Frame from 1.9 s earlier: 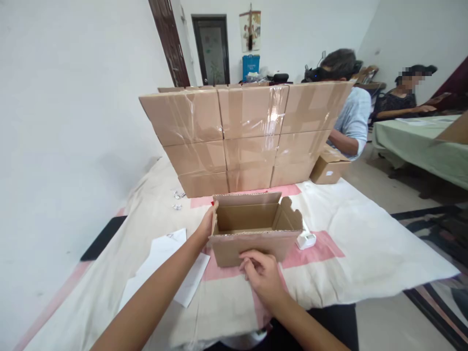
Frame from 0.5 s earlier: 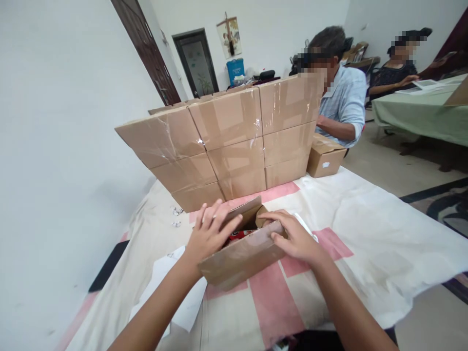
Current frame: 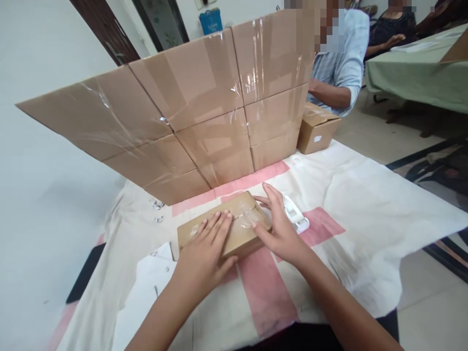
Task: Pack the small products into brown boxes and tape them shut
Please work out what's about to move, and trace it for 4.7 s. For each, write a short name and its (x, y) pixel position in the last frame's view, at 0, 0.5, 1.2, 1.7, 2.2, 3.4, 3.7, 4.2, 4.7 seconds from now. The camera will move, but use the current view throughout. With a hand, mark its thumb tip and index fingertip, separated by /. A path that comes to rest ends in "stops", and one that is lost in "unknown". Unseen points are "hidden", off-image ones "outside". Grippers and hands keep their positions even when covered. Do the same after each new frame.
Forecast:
small brown cardboard box: (223, 230) (216, 238) stops
white tape dispenser: (295, 214) (289, 212) (293, 217) (294, 220) (293, 219) (294, 220) (295, 221) stops
left hand: (236, 256)/(236, 218) (301, 254)/(296, 222) (302, 234)/(283, 198) (307, 239)/(291, 199) (306, 237)/(288, 199) (306, 238)/(287, 201) (309, 237)/(290, 203) (293, 216)/(296, 215) (297, 218)/(297, 218)
right hand: (259, 221)/(265, 186) (302, 208)/(295, 214) (297, 211)/(295, 214) (299, 219)/(297, 223) (301, 222)/(299, 226) (306, 226)/(304, 225) (309, 220)/(306, 223) (308, 219)/(303, 214) (308, 220)/(304, 212)

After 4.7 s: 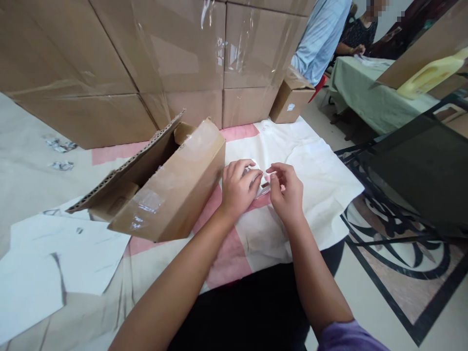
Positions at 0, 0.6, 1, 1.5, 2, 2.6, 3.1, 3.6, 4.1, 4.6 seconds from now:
white tape dispenser: (259, 181) (258, 182) (262, 182) (258, 180) (259, 179) (252, 175) stops
left hand: (261, 175)/(261, 176) (259, 175)/(260, 176) (261, 177)/(261, 178) (258, 177)/(260, 177) (258, 179)/(260, 179) (256, 184)/(257, 186) (255, 197)/(259, 197) (254, 198)/(260, 198) (253, 192)/(250, 172) (252, 190)/(251, 168)
right hand: (272, 176)/(270, 168) (269, 177)/(263, 180) (277, 179)/(271, 177) (264, 176)/(259, 171) (272, 182)/(271, 172) (252, 193)/(257, 179) (250, 193)/(258, 173) (254, 193)/(260, 172) (264, 188)/(259, 190) (260, 193)/(252, 196)

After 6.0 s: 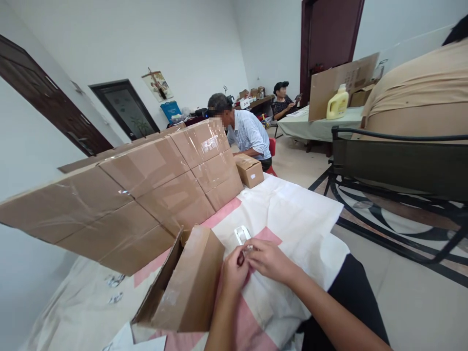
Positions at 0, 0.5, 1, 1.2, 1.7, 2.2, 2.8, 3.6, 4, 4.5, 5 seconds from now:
strip of clear tape: hidden hidden hidden hidden hidden hidden hidden hidden hidden (247, 264) (260, 242)
right hand: (249, 258)/(248, 264) (250, 259)/(249, 263) (248, 259)/(248, 262) (249, 258)/(249, 262) (249, 260)/(250, 265) (248, 259)/(251, 266) (251, 260)/(252, 267) (248, 260)/(245, 263) (248, 261)/(248, 264) (245, 266)/(244, 270) (260, 238)/(261, 241)

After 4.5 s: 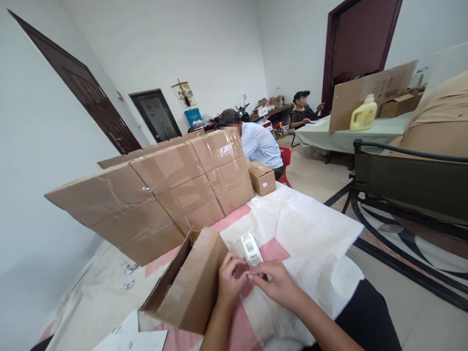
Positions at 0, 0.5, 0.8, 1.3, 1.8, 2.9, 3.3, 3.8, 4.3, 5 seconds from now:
small brown cardboard box: (188, 281) (188, 281) (195, 281) (209, 273) (209, 270) (212, 276) (214, 276) (213, 278) (215, 278) (208, 286)
strip of clear tape: (251, 273) (264, 253) (237, 266) (186, 253) (188, 266) (202, 252) (206, 254) (204, 254) (205, 255) (202, 258)
right hand: (249, 275)/(248, 279) (266, 248)/(267, 252) (242, 265)/(243, 261) (194, 260)/(198, 251) (191, 277)/(194, 261) (217, 266)/(204, 257) (216, 264)/(204, 254) (215, 262)/(204, 254) (214, 262)/(203, 254) (205, 277)/(201, 268)

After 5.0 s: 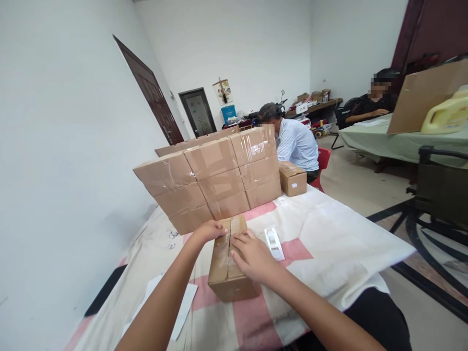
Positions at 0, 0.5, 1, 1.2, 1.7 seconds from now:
small brown cardboard box: (233, 260) (232, 263) (227, 270) stops
left hand: (227, 232)/(218, 235) (235, 231)/(234, 226) (236, 233)/(239, 237) (236, 233)/(239, 239) unknown
right hand: (232, 252)/(229, 244) (224, 298)/(218, 293) (243, 276)/(238, 226) (248, 279)/(242, 224) (250, 272)/(244, 224)

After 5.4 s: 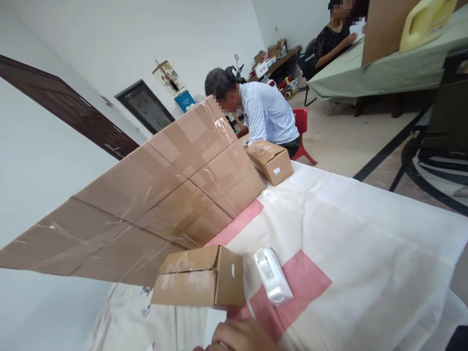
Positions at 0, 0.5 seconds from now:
right hand: outside (216, 350)/(223, 346)

